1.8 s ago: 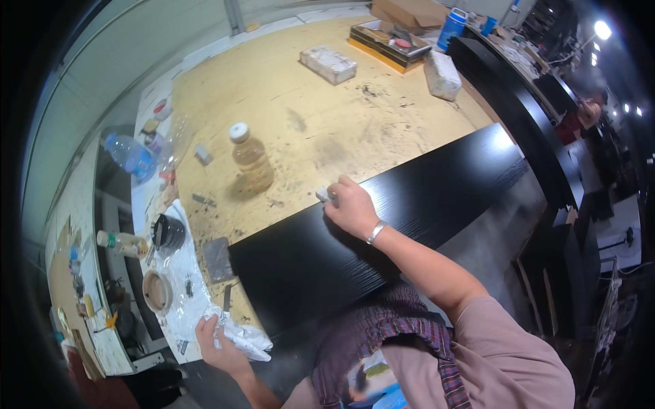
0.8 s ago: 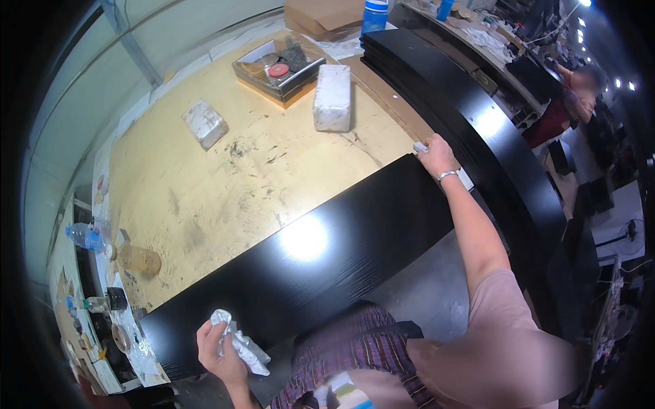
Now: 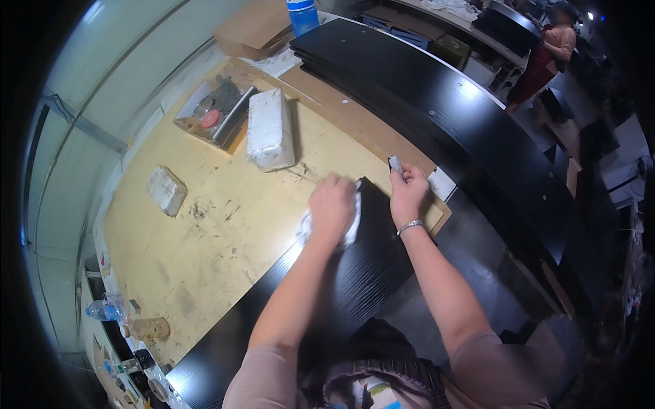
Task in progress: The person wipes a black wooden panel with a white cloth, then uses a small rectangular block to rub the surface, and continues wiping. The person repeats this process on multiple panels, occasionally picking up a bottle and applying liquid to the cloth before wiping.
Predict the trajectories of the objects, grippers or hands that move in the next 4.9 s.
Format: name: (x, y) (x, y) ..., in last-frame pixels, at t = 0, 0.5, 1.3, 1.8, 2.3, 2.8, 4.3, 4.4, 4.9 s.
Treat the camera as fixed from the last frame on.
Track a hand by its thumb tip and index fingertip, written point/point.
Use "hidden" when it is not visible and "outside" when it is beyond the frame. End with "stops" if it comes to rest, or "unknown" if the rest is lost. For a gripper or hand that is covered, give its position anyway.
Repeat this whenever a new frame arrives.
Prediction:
white cloth: (330, 220) (242, 322) (243, 324) (258, 314) (356, 210) (296, 185) (248, 277) (222, 301) (179, 388)
small grey rectangular block: (395, 165) (382, 168) (386, 190) (435, 264) (388, 290) (392, 287) (391, 301) (348, 343) (252, 407)
left hand: (346, 192)/(345, 187) (234, 300)/(234, 294) (232, 299)/(230, 294) (248, 292)/(247, 283) (383, 195)/(393, 187) (309, 163)/(309, 159) (237, 265)/(237, 258) (209, 293)/(207, 286) (163, 383)/(159, 377)
right hand: (393, 171)/(397, 167) (382, 173)/(380, 164) (391, 195)/(383, 187) (438, 270)/(430, 257) (386, 296)/(377, 283) (387, 291)/(380, 277) (391, 303)/(393, 291) (351, 340)/(349, 333) (265, 403)/(256, 397)

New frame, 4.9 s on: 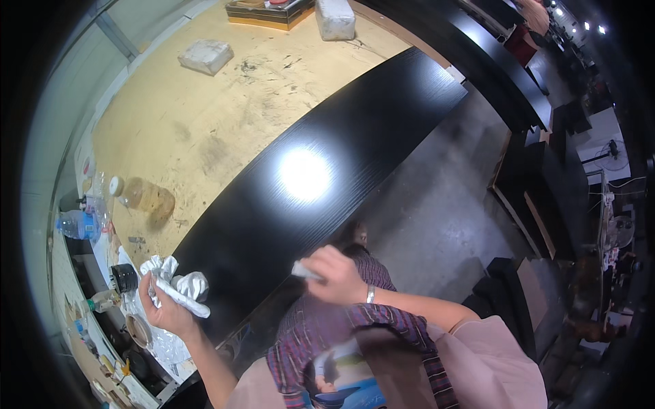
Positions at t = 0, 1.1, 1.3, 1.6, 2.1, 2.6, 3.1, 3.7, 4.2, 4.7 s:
white cloth: (178, 286) (166, 357) (164, 360) (163, 364) (171, 383) (208, 329) (302, 286) (344, 200) (454, 109) (411, 94)
small grey rectangular block: (306, 271) (283, 280) (226, 338) (212, 351) (171, 327) stops
left hand: (155, 279)/(149, 270) (147, 355)/(142, 348) (144, 355)/(141, 350) (146, 359)/(142, 354) (155, 378)/(151, 373) (154, 309)/(155, 296) (204, 257)/(191, 237) (198, 265)/(188, 243) (186, 284)/(174, 262) (180, 287)/(171, 259)
right hand: (315, 273)/(307, 258) (278, 291)/(275, 281) (233, 347)/(224, 338) (216, 360)/(205, 352) (171, 340)/(165, 325) (209, 333)/(184, 323) (289, 291)/(276, 276) (344, 209)/(336, 188) (459, 105)/(456, 93) (386, 107)/(373, 95)

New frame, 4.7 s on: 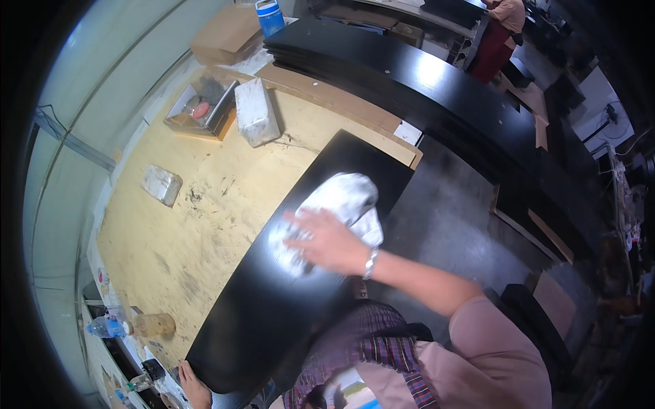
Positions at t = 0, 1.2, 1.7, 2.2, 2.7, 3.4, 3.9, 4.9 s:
white cloth: (336, 213) (301, 352) (239, 405) outside (269, 406) (289, 390) (353, 251) (237, 263)
long black wooden panel: (292, 268) (292, 268) (292, 268) (292, 268) (264, 295) (323, 292) (353, 249) (382, 193)
left hand: (196, 380)/(184, 361) (317, 358)/(313, 351) outside outside (255, 404)/(251, 399) (278, 380)/(283, 375) (378, 259)/(382, 241) (226, 252)/(220, 248)
right hand: (309, 241)/(291, 231) (338, 287)/(314, 265) (338, 295)/(291, 287) (342, 280)/(303, 286) (296, 303)/(278, 298) (332, 294)/(356, 287) (398, 206)/(412, 214) (465, 170)/(474, 187)

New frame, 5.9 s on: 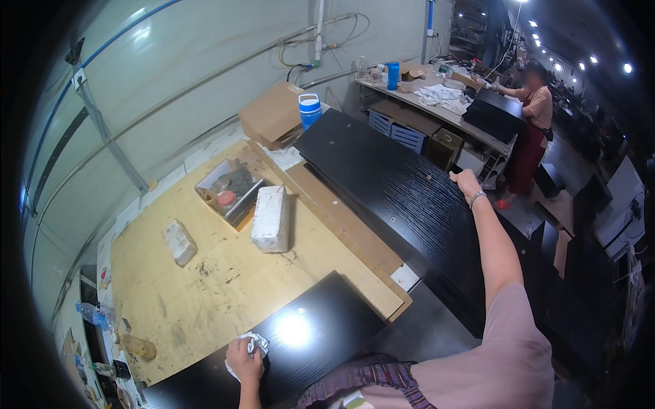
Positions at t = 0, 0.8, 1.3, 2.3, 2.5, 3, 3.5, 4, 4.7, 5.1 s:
long black wooden panel: (414, 199) (432, 231) stops
right hand: (446, 173)/(452, 181) (467, 271)/(480, 254) (479, 262)/(492, 246) (364, 243)/(370, 211) (372, 242)/(379, 214) (377, 202)/(396, 181) (357, 216)/(366, 191) (385, 231)/(386, 210) (384, 212)/(389, 210) (385, 213)/(390, 209)

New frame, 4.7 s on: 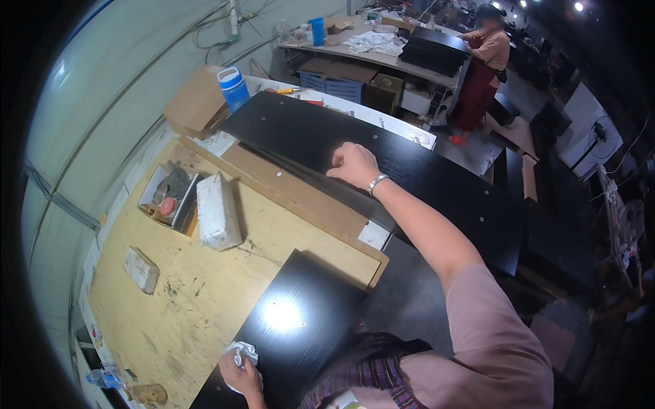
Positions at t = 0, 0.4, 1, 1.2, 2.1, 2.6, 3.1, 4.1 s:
long black wooden panel: (391, 176) (391, 176) (391, 176) (391, 176) (391, 176) (404, 182) (397, 186) (397, 181)
left hand: (244, 356)/(237, 352) (245, 355)/(237, 352) (245, 356)/(238, 352) (245, 356)/(238, 352) (244, 358)/(238, 354) (239, 351)/(231, 350) (236, 348)/(227, 347) (237, 342)/(232, 335)
right hand: (333, 171)/(338, 168) (334, 172)/(339, 166) (333, 173)/(335, 168) (336, 171)/(336, 168) (318, 148)/(329, 145) (423, 163)/(429, 159) (485, 185)/(487, 197) (522, 196)/(524, 190)

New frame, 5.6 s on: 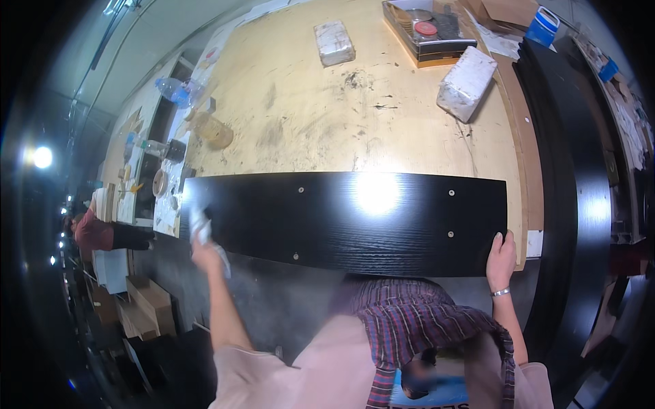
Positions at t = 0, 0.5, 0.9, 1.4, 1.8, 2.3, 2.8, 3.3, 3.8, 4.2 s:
white cloth: (205, 233) (263, 209) (332, 204) (193, 189) (255, 223) (181, 239) (200, 224) (193, 237) stops
left hand: (214, 234)/(206, 224) (257, 237)/(253, 222) (334, 228)/(329, 206) (194, 205)/(188, 196) (254, 239)/(252, 223) (181, 248)/(174, 242) (196, 238)/(193, 233) (188, 252)/(186, 247) (185, 254)/(183, 248) (185, 257)/(183, 252)
right hand: (501, 234)/(508, 231) (506, 231)/(513, 229) (511, 230)/(518, 228) (490, 233)/(505, 228) (326, 216)/(324, 195) (283, 243)/(272, 217) (278, 242)/(272, 219) (204, 184)/(195, 166) (187, 196)/(189, 190) (180, 190)/(182, 185)

